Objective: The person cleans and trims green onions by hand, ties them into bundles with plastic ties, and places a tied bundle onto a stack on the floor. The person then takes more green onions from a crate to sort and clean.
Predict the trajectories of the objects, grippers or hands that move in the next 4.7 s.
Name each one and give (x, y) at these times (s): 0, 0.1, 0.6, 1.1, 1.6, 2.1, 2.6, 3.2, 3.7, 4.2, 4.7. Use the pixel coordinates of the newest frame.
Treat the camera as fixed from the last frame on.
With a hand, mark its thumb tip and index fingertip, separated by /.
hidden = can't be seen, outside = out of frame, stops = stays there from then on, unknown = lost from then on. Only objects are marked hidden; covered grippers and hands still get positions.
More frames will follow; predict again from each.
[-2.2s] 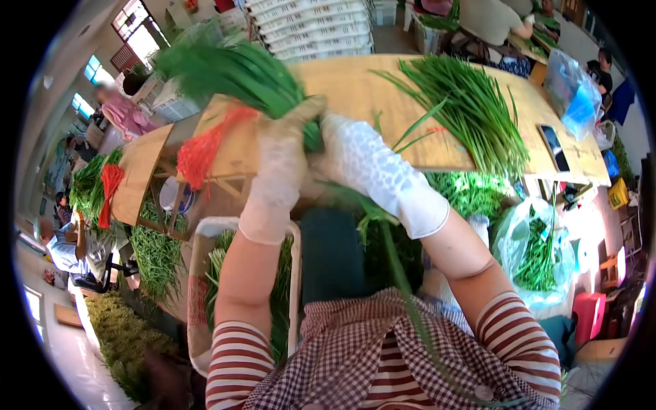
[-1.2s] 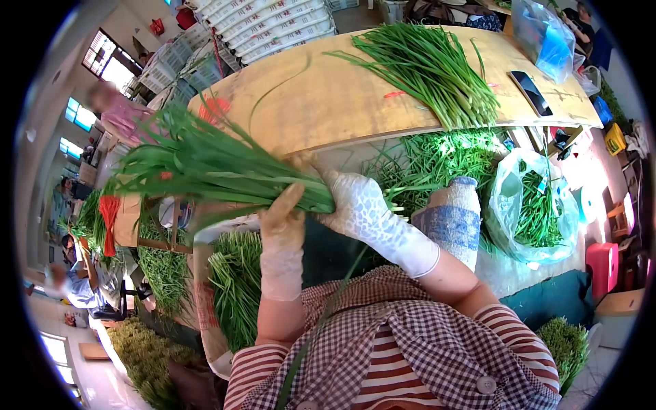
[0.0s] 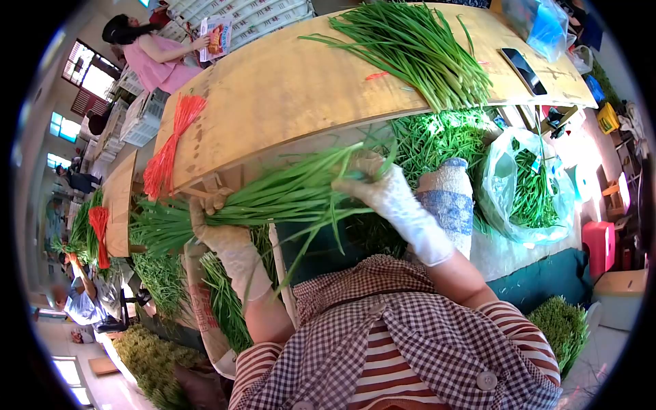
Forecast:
bunch of green onions: (261, 202) (260, 200) (246, 214) (240, 218) (238, 222) (263, 218) (250, 204) (254, 199) (255, 192) (261, 191) (266, 190)
left hand: (190, 200)/(203, 212) (191, 200)/(203, 211) (172, 230)/(183, 237) (163, 239)/(174, 242) (164, 247)/(173, 244) (180, 194)/(189, 207) (179, 208)/(193, 212) (177, 211)/(191, 209) (181, 200)/(194, 199) (189, 193)/(201, 194) (198, 190)/(201, 192)
right hand: (342, 181)/(345, 159) (343, 171)/(347, 160) (350, 183)/(349, 173) (356, 191)/(353, 182) (333, 206)/(330, 191) (347, 211)/(321, 188) (361, 165)/(359, 146) (343, 167)/(344, 158) (328, 178)/(332, 158) (336, 191)/(334, 162) (339, 187)/(342, 159)

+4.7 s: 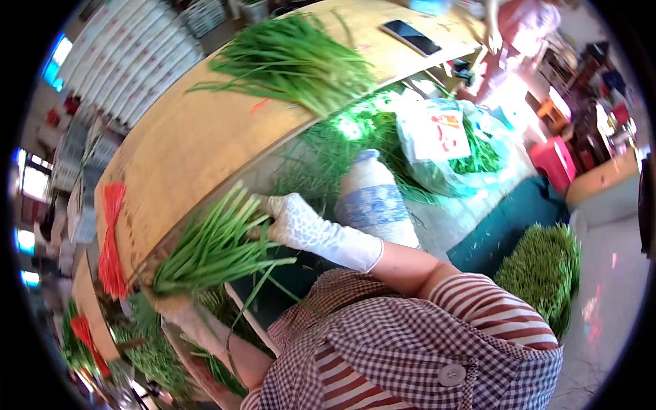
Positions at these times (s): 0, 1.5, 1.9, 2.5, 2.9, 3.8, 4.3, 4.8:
bunch of green onions: (200, 256) (196, 247) (193, 246) (206, 254) (179, 261) (193, 251) (184, 253) (188, 253)
left hand: (144, 278)/(147, 279) (145, 284)/(152, 284) (146, 284)/(150, 279) (147, 279)/(151, 271) (137, 301)/(140, 290) (144, 286)/(149, 283) stops
right hand: (254, 234)/(248, 206) (276, 215)/(270, 198) (265, 207)/(264, 195) (278, 255)/(270, 249) (280, 194)/(275, 166) (247, 230)/(254, 231) (345, 142)/(330, 141) (247, 231)/(243, 215)

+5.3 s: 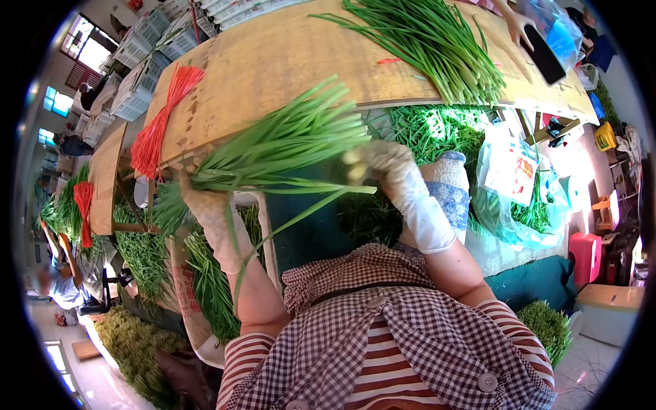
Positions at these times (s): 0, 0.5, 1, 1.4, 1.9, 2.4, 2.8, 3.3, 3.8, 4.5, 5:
bunch of green onions: (256, 156) (256, 156) (260, 159) (251, 162) (225, 162) (211, 181) (223, 199) (212, 247) (241, 231) (267, 217) (247, 225)
left hand: (182, 169)/(191, 164) (182, 171)/(192, 171) (189, 172)/(199, 165) (175, 176)/(184, 178) (153, 194)/(160, 193) (152, 207)/(163, 207) (160, 222)/(172, 223) (163, 262)/(174, 260) (169, 246)/(185, 259) (196, 226)/(210, 238) (172, 254)/(183, 259)
right hand: (365, 149)/(356, 152) (350, 174)/(352, 159) (348, 179)/(343, 166) (393, 149)/(394, 145) (391, 152)/(398, 143) (407, 137)/(400, 144) (330, 203)/(318, 186) (299, 252)/(289, 245) (371, 188)/(365, 171) (365, 214)/(365, 204) (423, 146)/(425, 137)

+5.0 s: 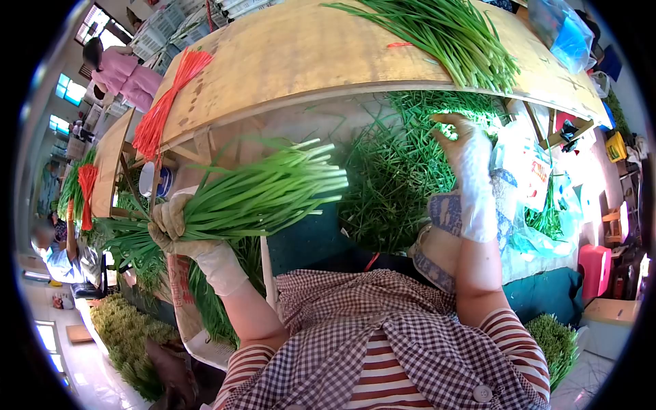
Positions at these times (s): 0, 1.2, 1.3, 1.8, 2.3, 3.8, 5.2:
bunch of green onions: (236, 203) (249, 191) (252, 192) (248, 185) (245, 182) (286, 206) (288, 197)
left hand: (151, 226)/(164, 234) (169, 197)/(181, 208) (176, 190)/(189, 206) (173, 195)/(185, 202) (168, 181)/(176, 187) (196, 190)/(204, 207) (203, 183)/(210, 196)
right hand: (435, 131)/(437, 121) (373, 163)/(364, 158) (361, 176)/(353, 168) (392, 140)/(399, 126) (332, 232)/(318, 231) (361, 168)/(359, 161) (366, 160)/(358, 164)

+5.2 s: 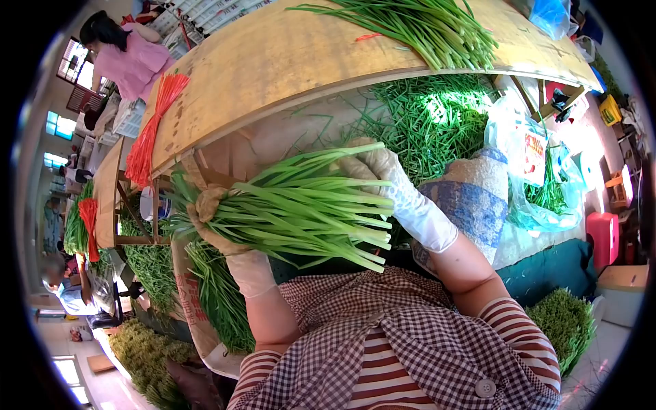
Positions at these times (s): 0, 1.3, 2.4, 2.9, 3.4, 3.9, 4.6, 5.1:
bunch of green onions: (275, 208) (252, 201) (266, 194) (261, 197) (239, 198) (252, 197) (262, 199) (245, 201)
left hand: (191, 206)/(199, 217) (171, 228)/(185, 235) (186, 214)/(195, 222) (188, 213)/(196, 218) (169, 225)/(179, 228) (177, 226)/(183, 226) (186, 214)/(198, 223) (172, 226)/(181, 231)
right hand: (343, 162)/(337, 166) (320, 209)/(315, 196) (338, 170)/(331, 151) (334, 181)/(328, 165) (376, 137)/(378, 128) (391, 118)/(386, 108) (352, 170)/(328, 165) (396, 134)/(385, 123)

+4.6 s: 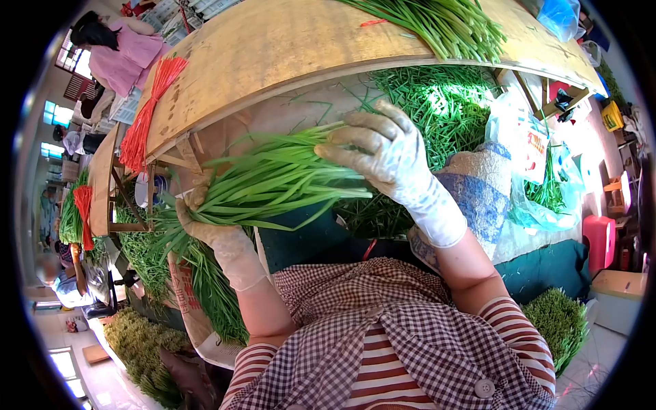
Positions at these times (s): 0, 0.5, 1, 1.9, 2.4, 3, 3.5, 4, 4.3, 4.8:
bunch of green onions: (258, 184) (240, 186) (249, 192) (246, 193) (252, 190) (261, 189) (235, 183) (252, 176) (244, 170) (259, 176)
left hand: (179, 199)/(191, 209) (164, 213)/(174, 217) (167, 206)/(181, 219) (164, 211)/(178, 223) (178, 206)/(187, 216) (181, 202)/(186, 193) (170, 218)/(175, 212) (177, 207)/(183, 214) (172, 207)/(175, 205) (195, 204)/(199, 202)
right hand: (354, 156)/(329, 149) (401, 120)/(389, 109) (332, 169)/(327, 151) (338, 163)/(334, 149) (437, 96)/(429, 99) (332, 192)/(334, 182) (366, 148)/(368, 138) (321, 177)/(320, 165) (338, 171)/(342, 156) (352, 141)/(347, 122)

